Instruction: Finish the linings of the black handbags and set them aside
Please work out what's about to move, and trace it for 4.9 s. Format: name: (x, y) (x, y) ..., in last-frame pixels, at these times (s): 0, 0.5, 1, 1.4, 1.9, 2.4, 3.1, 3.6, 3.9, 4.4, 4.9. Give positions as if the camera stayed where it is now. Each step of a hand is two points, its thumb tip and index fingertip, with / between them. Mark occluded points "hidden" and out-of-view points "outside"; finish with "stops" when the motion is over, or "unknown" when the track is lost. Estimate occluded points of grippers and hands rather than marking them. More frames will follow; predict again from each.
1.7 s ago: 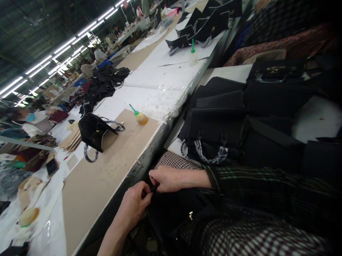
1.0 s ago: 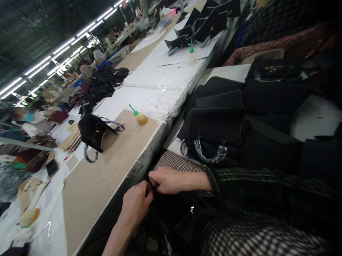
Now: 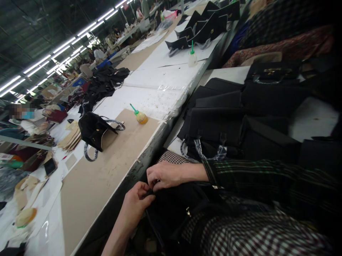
black handbag: (172, 212) (171, 214) (170, 216) (170, 221) (170, 219) (170, 213) stops
left hand: (155, 196)/(151, 191) (154, 196)/(152, 190) (154, 198)/(148, 196) (150, 200)/(142, 202) (151, 198)/(151, 199) (149, 197)/(149, 200) (149, 197)/(148, 202) (150, 197)/(148, 202) (152, 197)/(150, 196) (152, 199)/(152, 200) (152, 199)/(151, 201)
right hand: (155, 190)/(153, 188) (154, 190)/(154, 191) (155, 195)/(156, 193) (157, 200)/(155, 197) (155, 199)/(155, 195) (153, 189)/(149, 188) (151, 192)/(153, 191) (153, 189)/(152, 189) stops

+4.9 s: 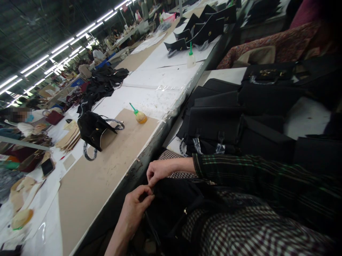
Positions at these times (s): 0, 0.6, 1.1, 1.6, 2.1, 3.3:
black handbag: (171, 208) (171, 209) (171, 210) (171, 212) (171, 208) (166, 219)
left hand: (152, 197)/(151, 199) (152, 195)/(151, 199) (152, 191)/(151, 197) (152, 190)/(141, 195) (150, 193)/(149, 194) (153, 208)/(157, 197)
right hand: (152, 187)/(151, 186) (157, 193)/(153, 189) (155, 190)/(153, 188) (154, 191)/(152, 184) (157, 188)/(151, 189) (158, 193)/(153, 194)

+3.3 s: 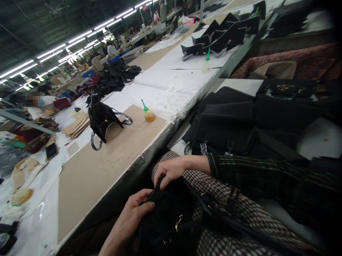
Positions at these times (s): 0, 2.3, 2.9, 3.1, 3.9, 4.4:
black handbag: (168, 217) (167, 200) (163, 209) (159, 211) (160, 215) (162, 216)
left hand: (157, 204)/(161, 194) (155, 218)/(150, 211) (155, 214)/(152, 214) (147, 217)/(146, 213) (141, 218)/(141, 222) (144, 207)/(138, 221)
right hand: (163, 191)/(156, 192) (178, 162)/(176, 164) (156, 186)/(154, 182) (152, 186)/(154, 180) (149, 185)/(154, 180) (149, 186)/(152, 182)

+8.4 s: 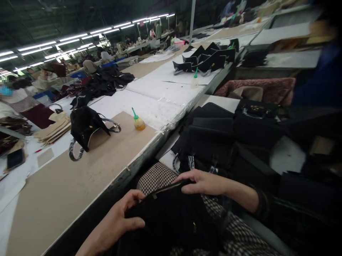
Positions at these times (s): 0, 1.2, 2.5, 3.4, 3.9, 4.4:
black handbag: (171, 222) (175, 221) (184, 222) (181, 225) (181, 227) (182, 232)
left hand: (144, 222)/(148, 200) (150, 197)/(145, 204) (152, 205)/(154, 203) (146, 207)/(153, 205) (148, 204)/(151, 206) (145, 211)/(148, 219)
right hand: (184, 192)/(174, 189) (178, 190)/(177, 193) (171, 194)/(158, 195) (154, 206)/(153, 206) (153, 208)/(154, 206) (154, 207)/(154, 212)

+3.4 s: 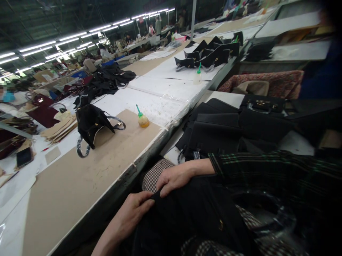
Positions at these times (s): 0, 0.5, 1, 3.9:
black handbag: (190, 217) (190, 219) (192, 224) hidden
left hand: (156, 200)/(162, 198) (157, 198)/(160, 200) (155, 204)/(158, 211) unknown
right hand: (164, 199)/(162, 200) (162, 201)/(163, 200) (164, 200)/(163, 205) (157, 179)/(157, 185)

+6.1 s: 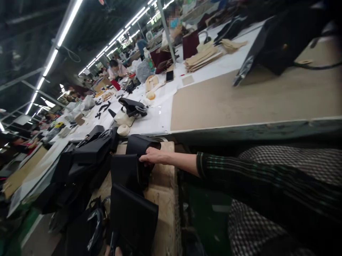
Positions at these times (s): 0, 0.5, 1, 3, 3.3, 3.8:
black handbag: (141, 148) (152, 146) (155, 145) (156, 151) (169, 136) (224, 108)
right hand: (140, 161)/(146, 164) (154, 166)/(156, 162) (163, 173)/(160, 167) (153, 159)/(155, 164) (162, 146)/(165, 151) (229, 79)/(217, 91)

